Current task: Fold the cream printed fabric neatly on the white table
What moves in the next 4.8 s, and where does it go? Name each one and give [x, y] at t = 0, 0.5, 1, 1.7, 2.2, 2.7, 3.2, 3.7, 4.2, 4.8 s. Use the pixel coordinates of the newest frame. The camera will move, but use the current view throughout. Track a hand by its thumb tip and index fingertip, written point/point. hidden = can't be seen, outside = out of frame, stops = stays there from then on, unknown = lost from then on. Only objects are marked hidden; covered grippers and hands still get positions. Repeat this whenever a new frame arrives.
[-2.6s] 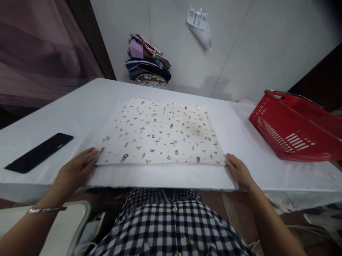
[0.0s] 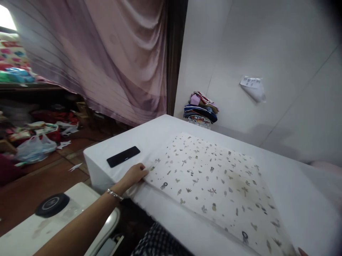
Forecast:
cream printed fabric: [212, 178] [211, 177] [211, 178] [211, 174] [210, 172] [211, 172] [212, 173] [212, 172] [210, 170] [209, 170]
left hand: [148, 172]/[146, 172] [150, 171]/[146, 174] [145, 173]/[146, 170] [143, 178]/[143, 169] [142, 178]/[141, 169] [140, 178]/[143, 170] [151, 168]/[150, 169] [152, 168]/[150, 171] [149, 168]/[148, 172] [153, 167]/[156, 166]

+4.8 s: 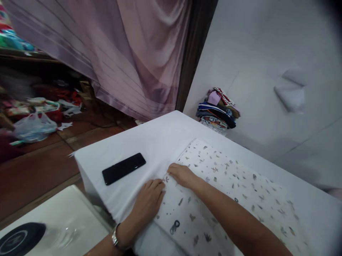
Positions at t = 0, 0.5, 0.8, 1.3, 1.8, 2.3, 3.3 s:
cream printed fabric: [230, 198] [227, 195] [227, 192] [220, 183] [220, 182] [220, 183] [212, 177]
left hand: [163, 191]/[166, 188] [178, 182]/[177, 182] [178, 182]/[179, 171] [178, 183]/[179, 172] [176, 181]/[177, 170] [173, 172]/[169, 174] [169, 160]/[164, 162]
right hand: [170, 174]/[167, 175] [172, 167]/[169, 168] [195, 150]/[191, 149] [197, 142]/[197, 141] [197, 143]/[197, 141] [201, 133]/[202, 132] [197, 150]/[197, 144]

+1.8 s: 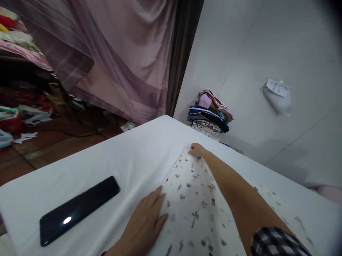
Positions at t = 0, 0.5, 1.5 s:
cream printed fabric: [220, 206] [221, 211] [210, 201]
left hand: [164, 215]/[165, 196] [158, 203]/[153, 205] [153, 184]/[147, 187]
right hand: [190, 153]/[190, 151] [194, 142]/[195, 141] [191, 163]/[190, 155]

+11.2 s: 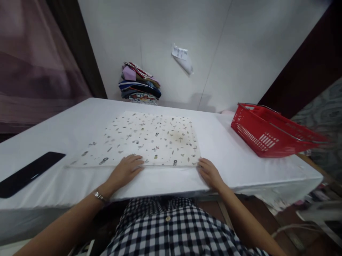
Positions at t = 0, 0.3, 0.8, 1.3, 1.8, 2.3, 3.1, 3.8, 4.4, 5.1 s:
cream printed fabric: [147, 138] [149, 138] [148, 138] [149, 137] [147, 136] [147, 139] [154, 142] stops
left hand: [143, 168]/[144, 163] [148, 166]/[150, 164] [155, 164]/[156, 164] [154, 166]/[154, 168] [148, 165]/[149, 168] [147, 167]/[147, 171] [124, 170]/[129, 170] [117, 166]/[121, 165] [107, 168]/[115, 165] [100, 170]/[112, 161]
right hand: [200, 170]/[197, 164] [201, 166]/[197, 163] [199, 165]/[196, 163] [199, 167]/[196, 166] [201, 166]/[199, 161] [204, 169]/[200, 163] [188, 173]/[187, 167] [191, 167]/[182, 166] [187, 168]/[178, 166] [170, 167]/[164, 167]

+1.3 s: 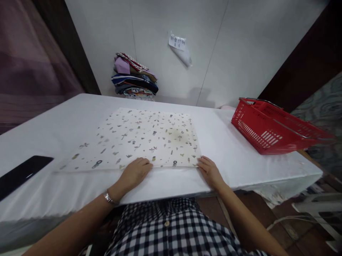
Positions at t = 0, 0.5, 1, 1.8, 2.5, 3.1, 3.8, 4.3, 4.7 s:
cream printed fabric: [144, 138] [143, 136] [142, 139] [149, 142] [150, 142] [151, 141] [150, 140] [149, 141] [146, 138]
left hand: [151, 168]/[152, 169] [146, 167]/[147, 170] [144, 169]/[145, 173] [119, 174]/[124, 172] [111, 169]/[115, 168] [101, 172]/[109, 168] [93, 173]/[106, 163] [91, 174]/[106, 163] [116, 159]/[123, 152]
right hand: [200, 167]/[196, 165] [202, 165]/[199, 160] [204, 168]/[201, 162] [188, 173]/[187, 167] [191, 167]/[181, 166] [187, 168]/[178, 166] [169, 167]/[162, 167] [154, 170]/[151, 171] [153, 171]/[148, 171]

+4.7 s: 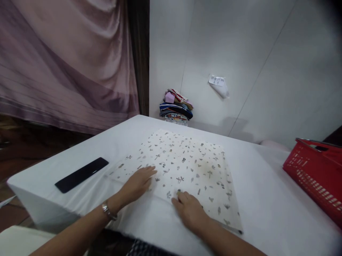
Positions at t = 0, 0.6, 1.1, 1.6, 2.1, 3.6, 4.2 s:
left hand: [149, 179]/[156, 172] [159, 180]/[163, 168] [155, 160]/[156, 152] [144, 158]/[147, 155] [143, 158]/[146, 154] [143, 157]/[140, 151] [142, 162]/[137, 154]
right hand: [178, 206]/[173, 202] [180, 156]/[179, 151] [180, 149]/[183, 144] [211, 150]/[215, 147] [215, 150]/[219, 148] [221, 212]/[219, 196] [201, 206]/[202, 189]

